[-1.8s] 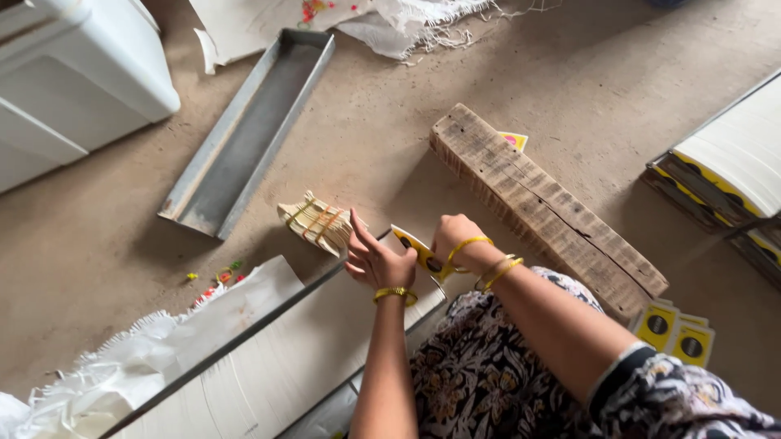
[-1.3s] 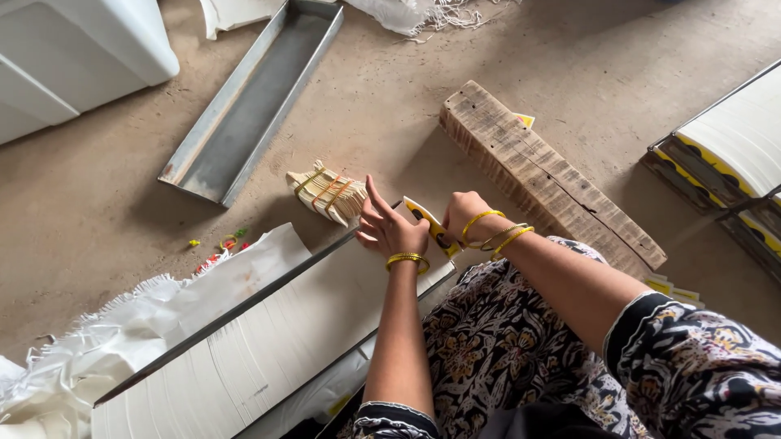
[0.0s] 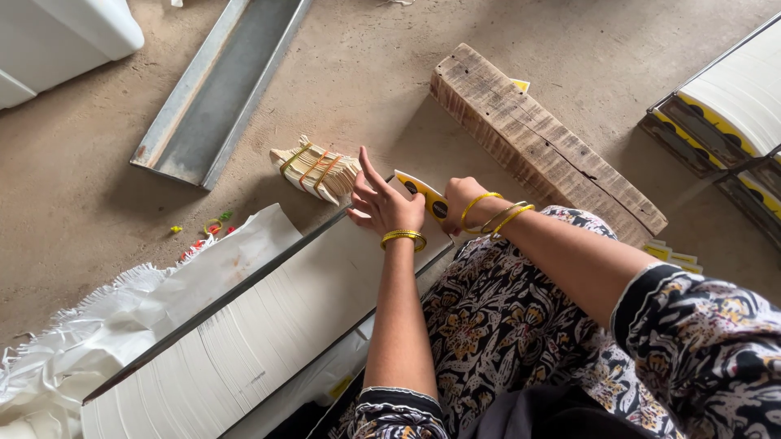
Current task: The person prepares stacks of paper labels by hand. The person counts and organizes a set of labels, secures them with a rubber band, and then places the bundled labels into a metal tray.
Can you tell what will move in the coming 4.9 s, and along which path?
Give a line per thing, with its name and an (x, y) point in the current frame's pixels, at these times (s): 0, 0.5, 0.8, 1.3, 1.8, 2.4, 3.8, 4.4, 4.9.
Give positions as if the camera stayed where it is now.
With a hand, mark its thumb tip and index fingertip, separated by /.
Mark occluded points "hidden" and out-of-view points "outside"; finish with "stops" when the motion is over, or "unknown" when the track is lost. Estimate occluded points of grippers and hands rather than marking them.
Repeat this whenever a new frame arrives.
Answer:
right hand: (446, 231)/(453, 221) (449, 234)/(461, 222) (451, 230)/(459, 219) (452, 231)/(463, 223) (448, 226)/(458, 225) (448, 233)/(452, 229) (439, 217)/(442, 213) (445, 228)/(440, 223) (446, 226)/(448, 222)

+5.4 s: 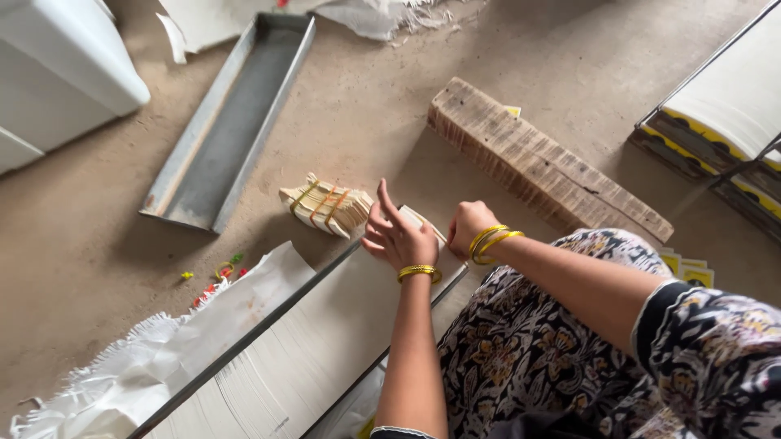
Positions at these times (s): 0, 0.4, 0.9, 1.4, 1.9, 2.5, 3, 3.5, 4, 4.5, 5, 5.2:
rubber-banded paper bundle: (326, 205) (326, 205) (326, 205) (326, 205) (333, 193) (431, 237) (418, 183) (450, 172) (483, 185) (425, 174) (437, 220) (400, 156)
left hand: (422, 226)/(378, 182) (426, 227)/(371, 183) (429, 232)/(371, 188) (428, 229)/(373, 190) (355, 169)/(285, 184) (436, 262)/(415, 199) (429, 192)/(411, 156) (459, 176)/(439, 159) (488, 222)/(474, 187) (430, 188)/(418, 177) (429, 230)/(413, 225) (393, 151)/(366, 135)
right hand: (457, 247)/(454, 245) (436, 226)/(441, 225) (437, 229)/(439, 226) (490, 266)/(489, 252) (440, 193)/(450, 194) (445, 150)/(452, 161) (465, 116)/(466, 130) (481, 96)/(476, 110) (504, 80)/(497, 93) (500, 83)/(493, 93) (483, 100)/(478, 112) (472, 105)/(467, 118)

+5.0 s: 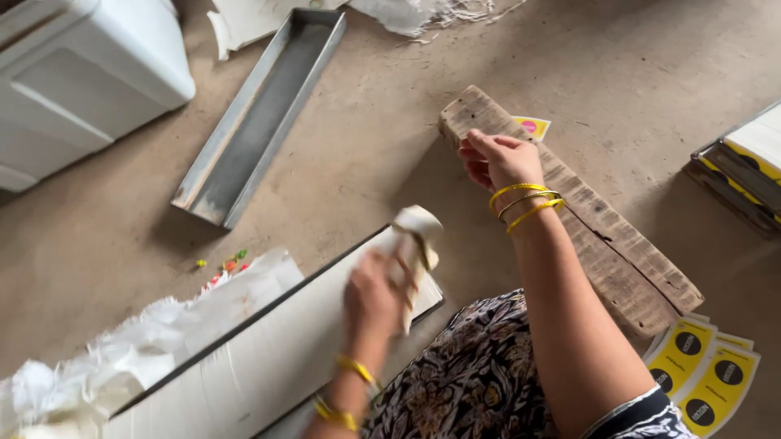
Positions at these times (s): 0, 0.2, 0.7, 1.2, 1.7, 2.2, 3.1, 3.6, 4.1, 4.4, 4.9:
metal tray packed with labels: (278, 351) (278, 351) (281, 368) (325, 334) (294, 347) (327, 339) (359, 326) (359, 326) (397, 299) (404, 294) (396, 287)
rubber-banded paper bundle: (410, 256) (377, 184) (436, 196) (436, 196) (436, 196) (436, 196) (448, 152) outside outside outside outside
left hand: (404, 263)/(390, 254) (377, 175)/(354, 154) (166, 427)/(156, 419) outside outside outside outside outside outside outside outside
right hand: (476, 130)/(472, 142) (466, 133)/(462, 146) (405, 246)/(420, 252) (421, 246)/(434, 231) (428, 263)/(448, 222) (438, 247)/(466, 207) (436, 181)/(454, 157) outside/(241, 437) (496, 222)/(495, 222) (507, 220)/(501, 226) (502, 226)/(500, 227)

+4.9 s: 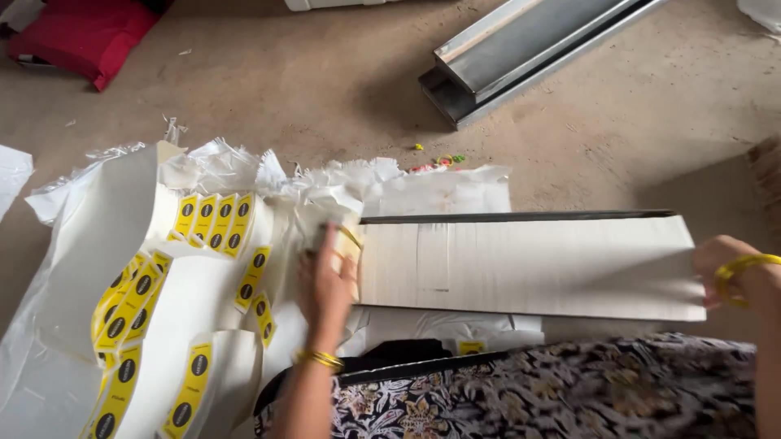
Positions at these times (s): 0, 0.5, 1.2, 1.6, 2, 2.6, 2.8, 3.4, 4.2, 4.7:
metal tray packed with labels: (525, 266) (509, 266) (506, 266) (511, 265) (507, 265) (519, 264) (516, 262) (509, 261) (534, 262) (534, 262)
rubber-banded paper bundle: (342, 250) (328, 236) (419, 261) (299, 264) (288, 251) (364, 241) (392, 250) (454, 253) (523, 208) (632, 246)
left hand: (342, 256)/(314, 222) (352, 256)/(325, 224) (407, 269)/(396, 239) (307, 274)/(281, 243) (304, 267)/(283, 234) (366, 251)/(354, 221) (399, 270)/(390, 241) (451, 264)/(442, 232) (534, 233)/(529, 199) (639, 267)/(635, 228)
right hand: (713, 279)/(705, 278) (692, 267)/(686, 279) (694, 266)/(695, 281) (688, 264)/(697, 273) (709, 289)/(706, 278) (693, 263)/(697, 277) (699, 259)/(700, 270) (703, 248)/(707, 256) outside/(779, 192) outside

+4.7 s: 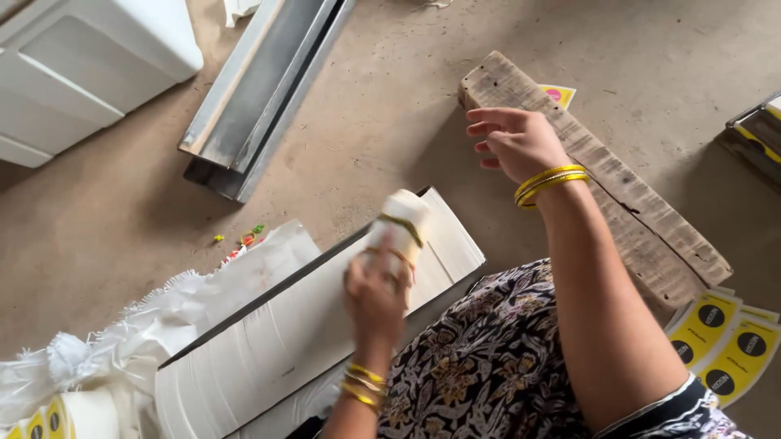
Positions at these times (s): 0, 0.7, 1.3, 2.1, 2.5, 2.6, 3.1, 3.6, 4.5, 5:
rubber-banded paper bundle: (397, 238) (434, 178) (351, 174) stops
small stack of yellow labels: (698, 333) (698, 333) (698, 333) (698, 333) (698, 333) (698, 333) (701, 334) outside outside (413, 369)
small stack of yellow labels: (737, 362) (737, 362) (737, 362) (737, 362) (737, 362) (738, 364) (743, 348) outside outside (767, 371)
left hand: (402, 260)/(378, 230) (431, 189)/(414, 158) (474, 206)/(417, 161) (446, 222)/(407, 172) (395, 309)/(380, 278) (357, 334)/(348, 318) (330, 355)/(320, 333) (403, 389)/(405, 350) outside (403, 350)/(405, 371)
right hand: (491, 138)/(469, 116) (512, 122)/(496, 100) (453, 191)/(466, 180) (517, 195)/(516, 192) (696, 351)/outside (688, 350)/(775, 356) (734, 337)/(779, 336) outside outside (780, 349)/outside

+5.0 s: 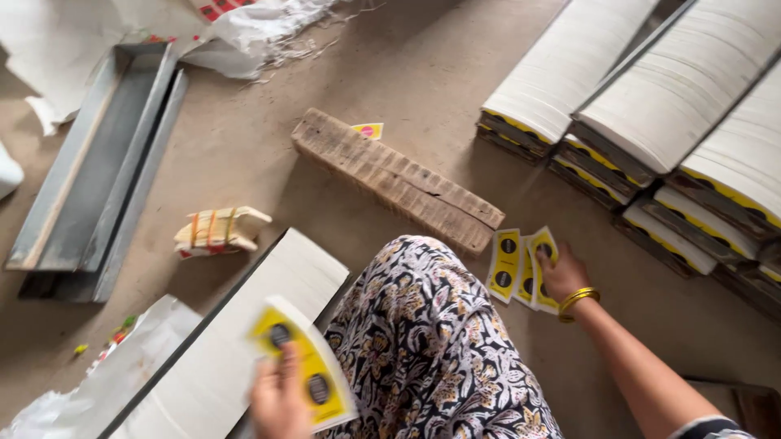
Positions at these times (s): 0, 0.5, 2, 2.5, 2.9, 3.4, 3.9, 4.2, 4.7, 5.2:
small stack of yellow labels: (303, 363) (427, 299) hidden outside outside (418, 297) (379, 286) (374, 288) (286, 205) (310, 210)
small stack of yellow labels: (545, 268) (525, 262) stops
left hand: (287, 347)/(297, 369) (398, 297)/(421, 288) unknown
right hand: (543, 250)/(561, 250) (433, 316)/(411, 288) outside outside outside (399, 302)/(413, 286) (389, 294)/(391, 283) (390, 290)/(382, 278) (279, 194)/(268, 180) (294, 192)/(293, 188)

